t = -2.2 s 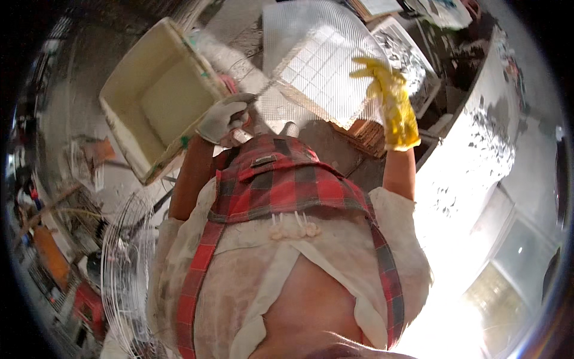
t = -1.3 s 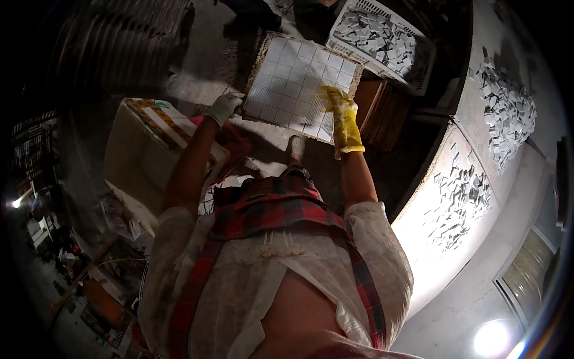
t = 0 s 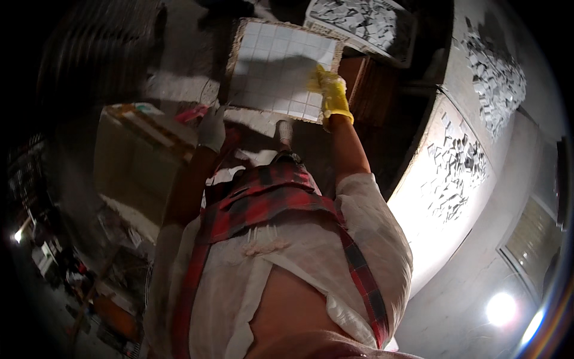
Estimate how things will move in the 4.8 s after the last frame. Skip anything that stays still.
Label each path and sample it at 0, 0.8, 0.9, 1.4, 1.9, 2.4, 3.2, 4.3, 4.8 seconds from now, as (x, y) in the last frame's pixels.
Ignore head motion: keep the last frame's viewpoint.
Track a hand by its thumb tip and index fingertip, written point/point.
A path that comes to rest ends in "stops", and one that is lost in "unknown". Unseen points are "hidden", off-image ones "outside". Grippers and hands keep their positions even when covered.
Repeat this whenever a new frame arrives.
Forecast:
thin metal hand tool: (225, 105) (227, 107) (224, 110) (225, 109) (216, 117) (226, 127) (227, 142) hidden (149, 159)
left hand: (221, 116)/(224, 105) (222, 119)/(224, 109) (221, 121)/(223, 110) (221, 119)/(222, 109) (213, 135)/(211, 127) (222, 139)/(222, 131) (221, 153)/(222, 143) (162, 141)/(153, 132) (148, 163)/(149, 163)
right hand: (320, 71)/(320, 75) (257, 54)/(264, 42) (245, 49)/(247, 36) (274, 82)/(279, 64) (230, 82)/(233, 68) (264, 37)/(273, 24) (292, 79)/(306, 64) (378, 72)/(386, 65) (277, 78)/(274, 68)

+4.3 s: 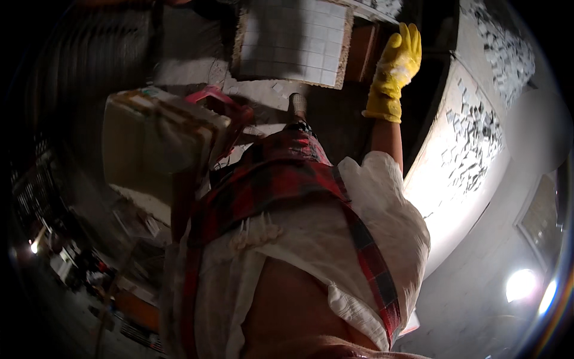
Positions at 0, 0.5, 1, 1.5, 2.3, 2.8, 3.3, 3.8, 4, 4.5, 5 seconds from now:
thin metal hand tool: hidden (160, 145) (171, 152) (166, 161) (149, 196) (177, 167) (284, 94) (246, 59) (237, 49) stops
white mesh sheet: hidden hidden hidden hidden (157, 157) (168, 118) (353, 70) (296, 43) (286, 34) stops
left hand: (174, 118)/(163, 111) (159, 148)/(160, 148) (173, 163)/(175, 162) (167, 168)/(165, 165) (153, 198)/(149, 194) (169, 171)/(172, 158) (266, 103)/(274, 103) (238, 59)/(242, 60) (230, 48)/(235, 52) (226, 49)/(231, 51) (227, 53)/(232, 51)
right hand: (394, 34)/(401, 28) (294, 40)/(290, 32) (158, 122)/(145, 103) (200, 131)/(195, 129) (148, 135)/(146, 133) (132, 53)/(131, 52) (418, 68)/(406, 61) (347, 37)/(335, 36) (337, 26)/(324, 26) (325, 23)/(313, 22) (320, 36)/(318, 26)

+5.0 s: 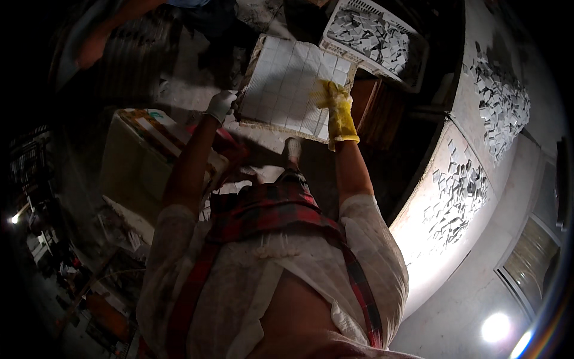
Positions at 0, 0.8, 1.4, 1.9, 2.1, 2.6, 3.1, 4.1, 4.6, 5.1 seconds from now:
thin metal hand tool: (240, 93) (237, 121) (237, 122) (241, 117) (239, 118) (234, 125) (235, 143) (171, 166) (147, 177) (163, 155)
left hand: (234, 95)/(239, 93) (233, 127)/(237, 119) (231, 127)/(235, 118) (233, 132)/(236, 124) (233, 129)/(236, 121) (231, 131)/(233, 122) (229, 154)/(230, 147) (208, 161)/(205, 148) (149, 183)/(147, 179) (164, 158)/(163, 156)
right hand: (323, 90)/(323, 80) (331, 81)/(330, 86) (339, 80)/(347, 87) (274, 57)/(279, 43) (266, 69)/(268, 61) (302, 86)/(306, 79) (276, 58)/(282, 47) (300, 106)/(301, 90) (241, 103)/(238, 87) (224, 108)/(218, 93)

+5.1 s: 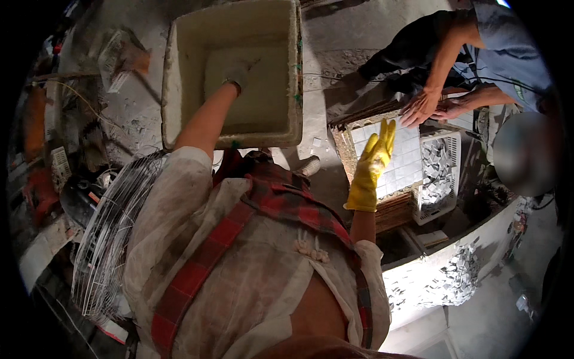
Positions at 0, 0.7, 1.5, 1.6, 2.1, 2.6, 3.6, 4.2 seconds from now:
thin metal hand tool: (252, 65) (235, 86) (169, 104) (164, 103) (185, 108) (260, 115) (361, 210) (356, 182)
white mesh sheet: hidden hidden (172, 77) (180, 71) (220, 60) (331, 125) (390, 259) (390, 229)
left hand: (251, 68)/(249, 65) (225, 94)/(226, 94) (175, 111)/(168, 103) (170, 113)/(162, 103) (187, 114)/(189, 105) (246, 119)/(260, 112) (356, 207)/(355, 208) (352, 176)/(353, 176)
right hand: (378, 135)/(387, 122) (266, 110)/(268, 97) (209, 61)/(206, 49) (225, 50)/(223, 41) (265, 34)/(258, 24) (419, 106)/(415, 85) (391, 280)/(392, 268) (390, 242)/(389, 236)

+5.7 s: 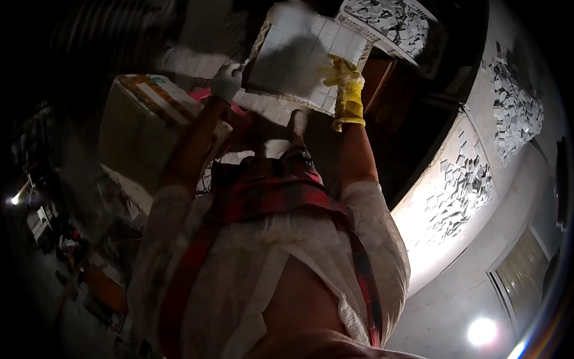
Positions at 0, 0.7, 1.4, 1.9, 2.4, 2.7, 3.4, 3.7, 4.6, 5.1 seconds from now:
thin metal hand tool: (245, 64) (244, 84) (252, 80) (245, 84) (239, 103) (235, 98) (151, 139) (161, 121) (161, 141) (164, 145)
left hand: (238, 70)/(239, 65) (238, 91)/(243, 81) (241, 92)/(245, 84) (237, 95)/(239, 87) (229, 121)/(231, 112) (226, 115)/(228, 103) (151, 144)/(149, 141) (163, 127)/(164, 127) (163, 154)/(166, 151) (169, 141)/(171, 141)
right hand: (337, 64)/(335, 62) (338, 69)/(338, 67) (275, 40)/(276, 34) (327, 44)/(331, 38) (262, 38)/(268, 27) (281, 77)/(283, 66) (230, 83)/(226, 64) (258, 64)/(252, 48) (185, 130)/(182, 124) (188, 131)/(186, 128)

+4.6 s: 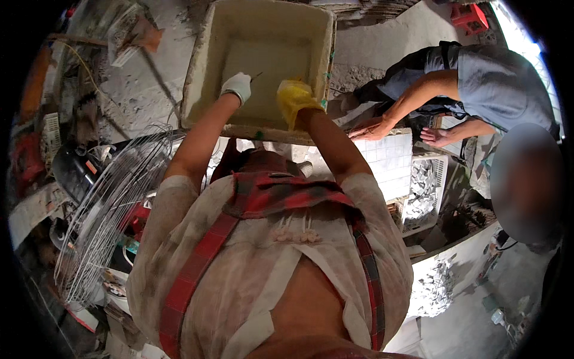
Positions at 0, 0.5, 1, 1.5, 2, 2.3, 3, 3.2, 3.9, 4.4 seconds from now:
thin metal hand tool: (257, 76) (254, 82) (251, 87) (219, 66) (209, 79) (221, 86) (350, 162) (352, 169) (357, 127) (356, 129)
white mesh sheet: hidden hidden hidden hidden (283, 61) (278, 59) (384, 198) (381, 208) (383, 163) (382, 163)
left hand: (246, 85)/(246, 85) (260, 84)/(257, 85) (244, 93)/(242, 93) (219, 80)/(217, 74) (206, 91)/(205, 83) (217, 92)/(222, 86) (339, 155)/(341, 158) (349, 162)/(346, 165) (357, 125)/(354, 127) (355, 126)/(355, 127)
right hand: (281, 99)/(283, 92) (289, 106)/(288, 101) (283, 110)/(282, 102) (264, 80)/(267, 71) (286, 63)/(286, 53) (328, 48)/(317, 38) (403, 225)/(403, 210) (394, 232)/(393, 217) (399, 189)/(398, 179) (396, 187)/(396, 178)

